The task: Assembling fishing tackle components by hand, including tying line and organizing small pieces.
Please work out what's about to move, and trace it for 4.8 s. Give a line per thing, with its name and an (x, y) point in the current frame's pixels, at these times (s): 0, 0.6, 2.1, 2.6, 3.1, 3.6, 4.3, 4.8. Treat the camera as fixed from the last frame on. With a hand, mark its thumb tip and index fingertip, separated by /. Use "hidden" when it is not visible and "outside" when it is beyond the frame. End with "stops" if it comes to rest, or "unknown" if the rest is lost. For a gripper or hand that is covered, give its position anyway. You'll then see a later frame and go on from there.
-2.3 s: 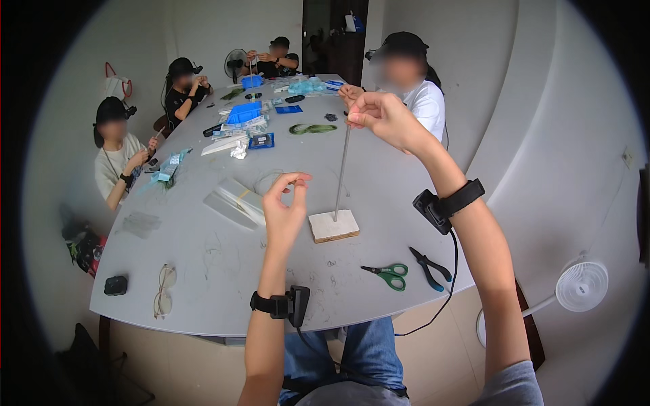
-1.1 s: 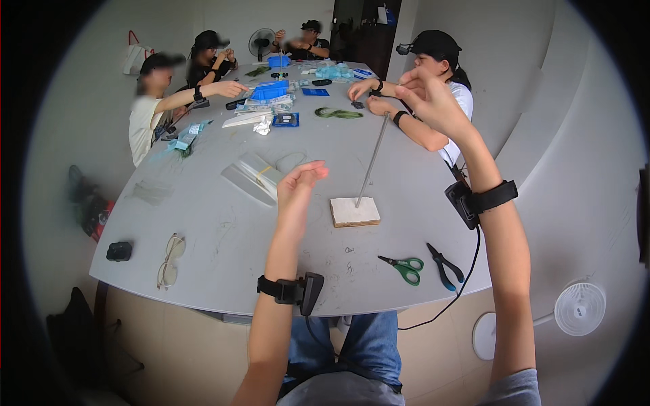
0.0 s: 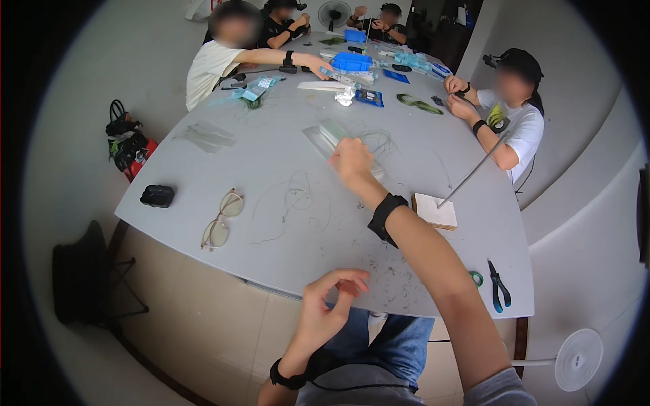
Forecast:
clear plastic sleeve bag: (340, 145) (449, 88) (490, 80) (498, 69) stops
thin fishing line rig with hook: hidden hidden (488, 128) (488, 128) (486, 128) (478, 140) (485, 125) (486, 127)
left hand: (349, 285)/(365, 275) (458, 131)/(454, 124) (498, 101)/(486, 108) (506, 110)/(494, 113) (502, 112)/(495, 113) (503, 108)/(494, 108) (506, 100)/(495, 99) (504, 106)/(495, 107)
right hand: (337, 158)/(340, 153) (465, 79)/(453, 82) (491, 134)/(487, 134) (490, 135)/(487, 135) (490, 137)/(486, 135) (483, 149)/(479, 144) (487, 132)/(486, 129) (487, 130)/(482, 128)

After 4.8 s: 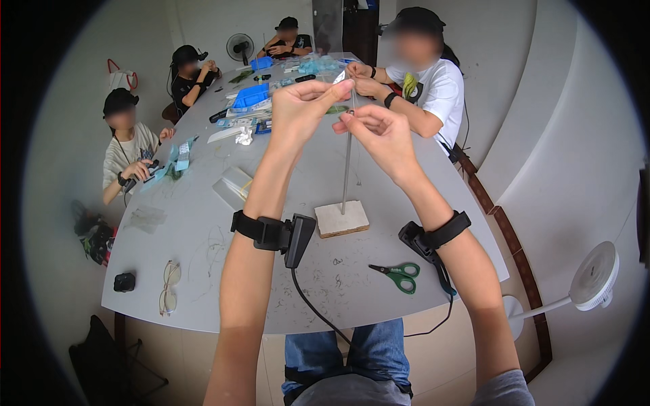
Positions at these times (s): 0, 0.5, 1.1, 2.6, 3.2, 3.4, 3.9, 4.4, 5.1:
clear plastic sleeve bag: (329, 47) (336, 65) (343, 158) (322, 168) (208, 224) (165, 154) (143, 215) (153, 213) (153, 213)
thin fishing line rig with hook: (350, 115) (349, 125) (354, 151) hidden hidden hidden hidden hidden hidden
left hand: (349, 86)/(346, 90) (351, 103)/(349, 105) (347, 195)/(346, 194) (148, 127)/(174, 111) (195, 287)/(197, 281) (215, 292)/(209, 284) (224, 300)/(211, 289) (213, 296)/(205, 287) (208, 297)/(206, 290)
right hand: (345, 120)/(343, 120) (349, 132)/(344, 129) (364, 183)/(361, 165) (371, 115)/(364, 98) (206, 235)/(203, 231) (164, 162)/(167, 158) (144, 229)/(147, 212) (205, 332)/(203, 309) (358, 176)/(364, 167)

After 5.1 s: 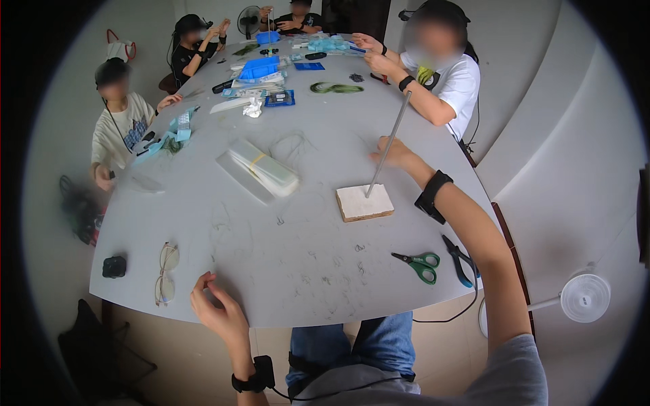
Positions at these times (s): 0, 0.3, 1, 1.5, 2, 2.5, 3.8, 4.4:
thin green fishing line with small fitting: (377, 160) (373, 156) (420, 131) (425, 317) (374, 322) (373, 327) (373, 334) (372, 335)
left hand: (211, 285)/(208, 277) (211, 286)/(209, 278) (213, 283)/(211, 275) (349, 302)/(348, 268) (350, 313)/(359, 306) (366, 331)/(371, 319) (366, 336)/(366, 328) (365, 336)/(366, 330)
right hand: (372, 158)/(377, 151) (368, 152)/(376, 145) (425, 126)/(423, 125) (429, 309)/(430, 309) (388, 330)/(388, 324) (370, 342)/(371, 310) (377, 338)/(374, 331) (374, 339)/(370, 333)

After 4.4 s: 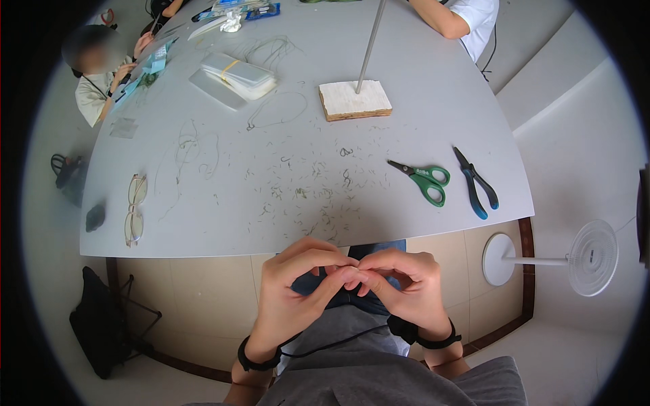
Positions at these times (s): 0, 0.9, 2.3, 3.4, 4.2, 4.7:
thin green fishing line with small fitting: (359, 268) (354, 262) (354, 261) (368, 269) (371, 277) (377, 264)
left hand: (349, 269)/(349, 261) (340, 264)/(340, 259) (335, 268)/(335, 265) (302, 291)/(306, 289) (339, 293)/(340, 301) (324, 257)/(326, 275)
right hand: (361, 274)/(355, 265) (370, 262)/(368, 253) (376, 258)/(374, 257) (464, 241)/(458, 231) (421, 259)/(421, 254) (427, 273)/(429, 267)

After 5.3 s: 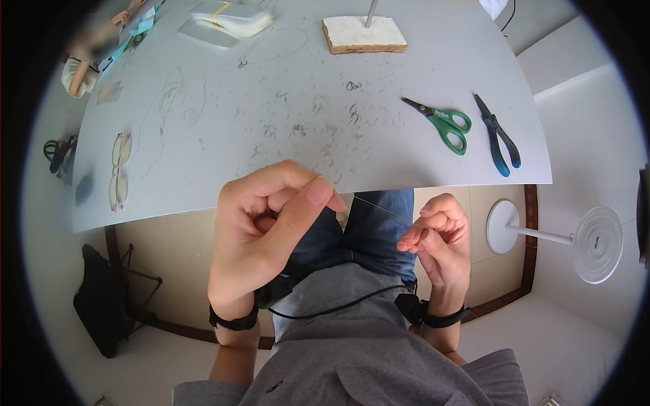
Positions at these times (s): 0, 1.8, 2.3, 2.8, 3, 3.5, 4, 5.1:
thin green fishing line with small fitting: (382, 209) (447, 193) (416, 191) (349, 233) (323, 246) (349, 241) (353, 243) (359, 243)
left hand: (321, 184)/(330, 203) (382, 146)/(344, 255) (335, 144)/(326, 232) (283, 187)/(297, 256) (242, 215)/(270, 288) (332, 244)/(338, 234) (343, 253)/(343, 244) (330, 248)/(329, 247)
right hand: (425, 233)/(423, 219) (375, 230)/(366, 240) (374, 230)/(369, 240) (352, 241)/(352, 235) (366, 240)/(370, 237) (360, 258)/(372, 251) (360, 258)/(368, 244) (379, 251)/(388, 242)

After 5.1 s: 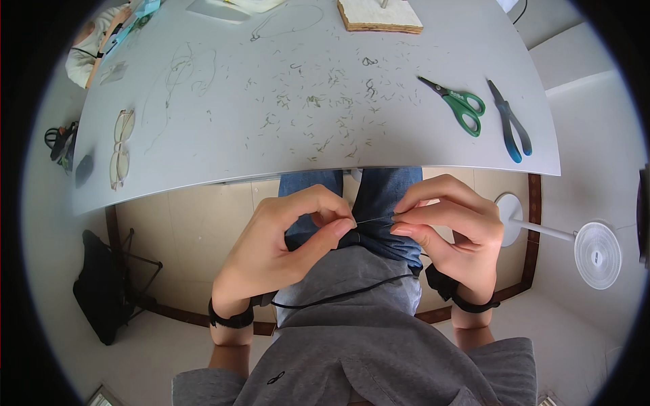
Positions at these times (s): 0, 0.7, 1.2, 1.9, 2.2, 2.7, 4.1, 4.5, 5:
thin green fishing line with small fitting: (373, 219) (353, 209) (379, 227) (377, 231) (380, 234) (382, 237) stops
left hand: (342, 225)/(341, 224) (143, 232)/(207, 113) (365, 225)/(372, 218) (365, 231)/(367, 231) (359, 238)/(369, 237) (364, 242)/(376, 238) (365, 236)/(371, 240) (360, 245)/(370, 246) (365, 250)/(373, 248)
right hand: (393, 228)/(404, 219) (391, 219)/(400, 218) (377, 238)/(394, 224) (386, 238)/(397, 227) (391, 238)/(396, 230) (388, 247)/(396, 240) (386, 252)/(396, 241) (389, 251)/(398, 243) (392, 252)/(400, 240)

